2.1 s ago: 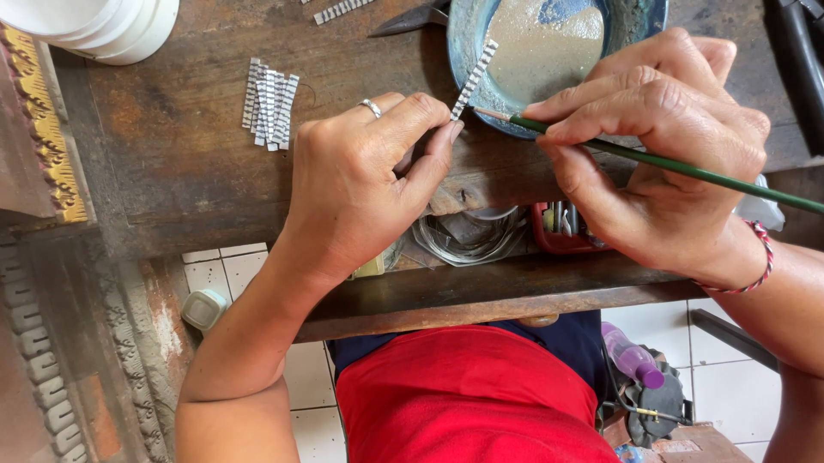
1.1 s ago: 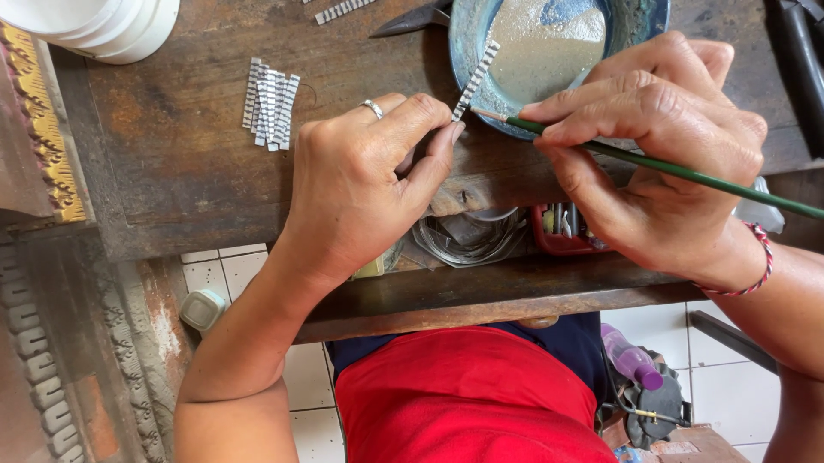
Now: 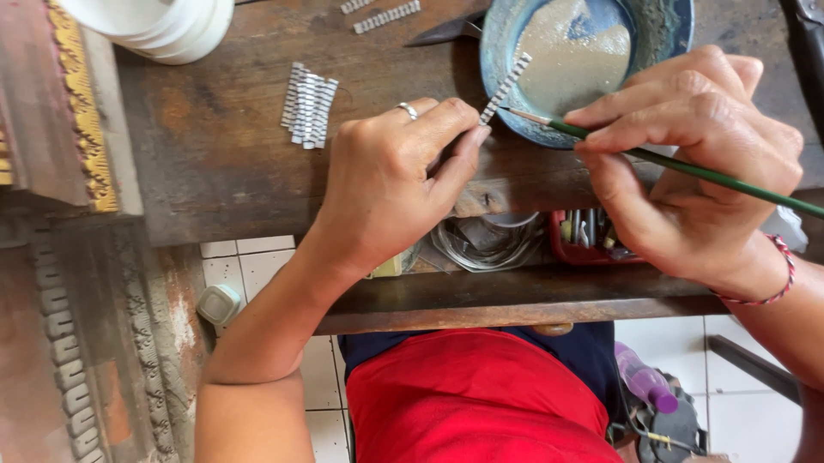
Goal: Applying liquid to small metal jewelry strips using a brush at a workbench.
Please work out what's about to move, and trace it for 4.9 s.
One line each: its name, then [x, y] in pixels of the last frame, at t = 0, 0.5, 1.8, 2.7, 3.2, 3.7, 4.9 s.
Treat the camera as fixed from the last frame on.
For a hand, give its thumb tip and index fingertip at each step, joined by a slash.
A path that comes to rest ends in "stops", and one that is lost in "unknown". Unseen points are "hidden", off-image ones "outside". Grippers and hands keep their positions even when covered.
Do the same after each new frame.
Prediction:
thin green paintbrush: [669, 163] [674, 147] [685, 165] [678, 164] [722, 108] outside [783, 11]
left hand: [475, 125]/[471, 133] [476, 137]/[467, 143] [473, 127]/[470, 135] [475, 128]/[468, 139] [475, 132]/[470, 142] [472, 137]/[457, 153] [474, 131]/[462, 150]
right hand: [592, 122]/[599, 149] [602, 127]/[626, 134] [593, 125]/[595, 148] [585, 125]/[583, 147] [638, 99]/[673, 86] [726, 2]/outside [687, 13]/outside

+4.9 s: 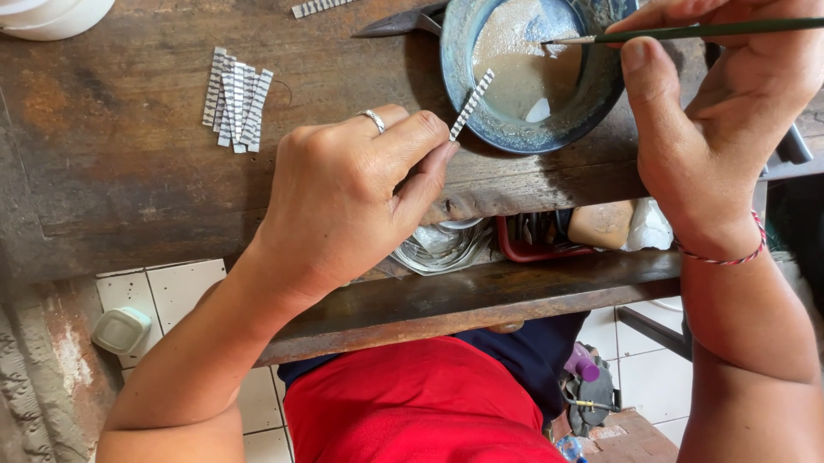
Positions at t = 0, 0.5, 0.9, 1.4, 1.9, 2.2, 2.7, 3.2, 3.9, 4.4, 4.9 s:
thin green paintbrush: [721, 30] [686, 107] [649, 224] [644, 227] [642, 226] [640, 224] [640, 225] [640, 224] stops
left hand: [436, 136]/[424, 155] [438, 138]/[427, 155] [441, 140]/[440, 145] [442, 138]/[444, 142] [442, 138]/[444, 141] [441, 138]/[444, 143] [442, 137]/[445, 144] [441, 139]/[443, 145] stops
right hand: [638, 25]/[695, 15] [624, 100]/[646, 101] [541, 173]/[556, 183] [535, 179]/[549, 182] [533, 181]/[544, 181] [533, 175]/[545, 178] [534, 180]/[541, 180] [532, 179]/[540, 180] [538, 179]/[545, 183] [539, 181]/[545, 184] [546, 171]/[547, 179]

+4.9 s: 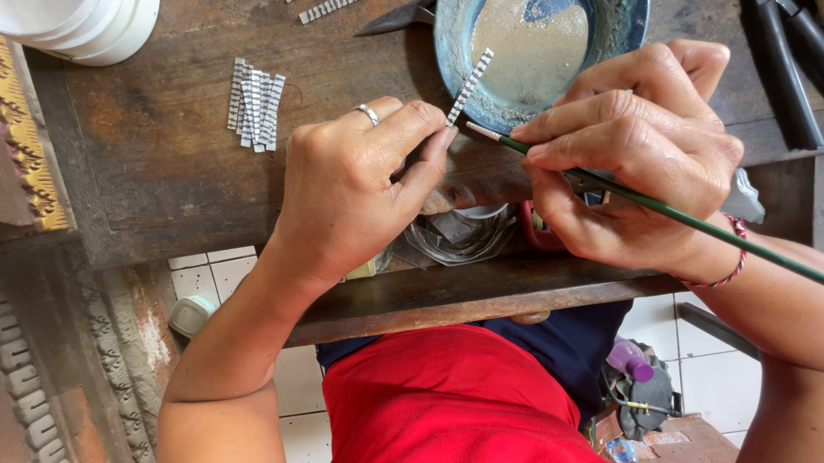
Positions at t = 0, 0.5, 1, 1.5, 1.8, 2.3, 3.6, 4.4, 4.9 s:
ridged silver metal strip: [470, 86] [467, 86] [460, 95] [454, 96] [456, 97] [457, 98] [437, 103] stops
thin green paintbrush: [640, 198] [662, 175] [718, 73] [714, 56] [718, 70] [706, 94] [742, 4] [733, 60] [744, 31]
left hand: [435, 126]/[435, 138] [434, 123]/[435, 135] [421, 120]/[415, 129] [415, 117]/[409, 128] [415, 117]/[409, 125] [415, 115]/[412, 130] [391, 106]/[390, 120] [392, 110]/[387, 128] [394, 110]/[389, 128]
right hand: [536, 152]/[538, 161] [560, 130]/[564, 141] [629, 45]/[692, 25] [626, 50]/outside [622, 65]/[731, 5] [608, 83]/[647, 73] [650, 5]/[686, 12] [629, 37]/[664, 42] [645, 18]/[662, 23]

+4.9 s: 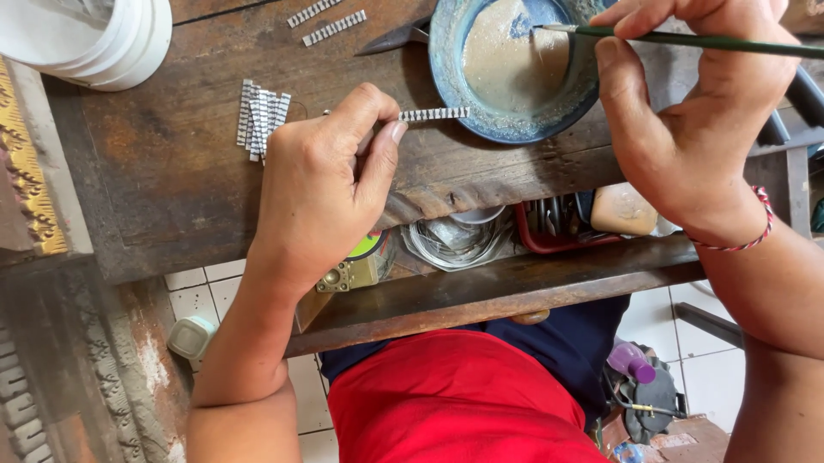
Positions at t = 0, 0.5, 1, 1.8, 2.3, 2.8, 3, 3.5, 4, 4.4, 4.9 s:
thin green paintbrush: [706, 41] [711, 35] [712, 28] [698, 41] [703, 37] [648, 142] [643, 143] [711, 16] [702, 23] [700, 25] [689, 56]
right hand: [618, 33]/[633, 37] [620, 32]/[642, 33] [628, 17]/[636, 38] [611, 35]/[632, 43] [620, 31]/[653, 35] [552, 113]/[573, 129] [546, 113]/[565, 130] [619, 17]/[658, 9] [612, 24]/[651, 15] [612, 25]/[653, 16] [610, 56]/[649, 53]

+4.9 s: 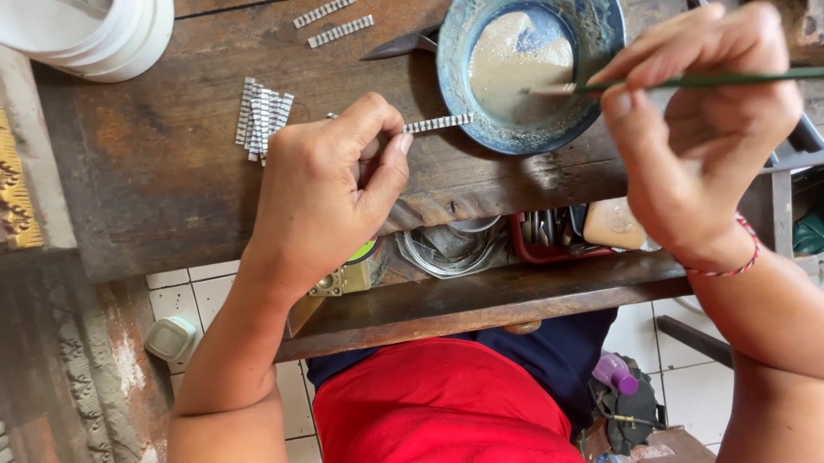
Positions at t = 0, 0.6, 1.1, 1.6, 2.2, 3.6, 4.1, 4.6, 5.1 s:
thin green paintbrush: [693, 81] [649, 135] [643, 135] [641, 137] [638, 137] [638, 153] [705, 20] [696, 26] [649, 96]
left hand: [401, 139]/[393, 154] [400, 140]/[392, 157] [401, 140]/[391, 160] [398, 141]/[390, 158] [398, 142]/[390, 159] [397, 146]/[390, 159] [401, 124]/[398, 133] [405, 127]/[400, 129] [404, 124]/[401, 123]
right hand: [616, 77]/[654, 76] [555, 117]/[581, 128] [550, 116]/[576, 131] [553, 116]/[577, 129] [552, 116]/[575, 130] [558, 133]/[611, 122] [632, 29]/[667, 26] [622, 32]/[652, 32] [581, 102]/[634, 90]

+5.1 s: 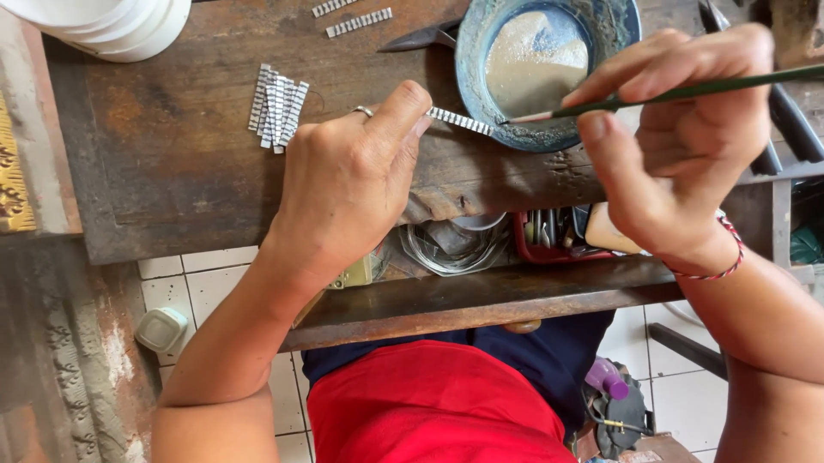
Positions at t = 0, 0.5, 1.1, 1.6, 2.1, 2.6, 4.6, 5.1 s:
thin green paintbrush: [667, 95] [652, 101] [648, 105] [646, 109] [645, 107] [645, 108] hidden [658, 155]
left hand: [419, 117]/[416, 115] [418, 117]/[412, 118] [416, 118]/[413, 117] [416, 118]/[413, 117] [417, 118]/[413, 118] [419, 120]/[414, 119] [427, 135]/[419, 153] [430, 136]/[422, 147]
right hand: [599, 100]/[652, 89] [567, 107]/[615, 104] stops

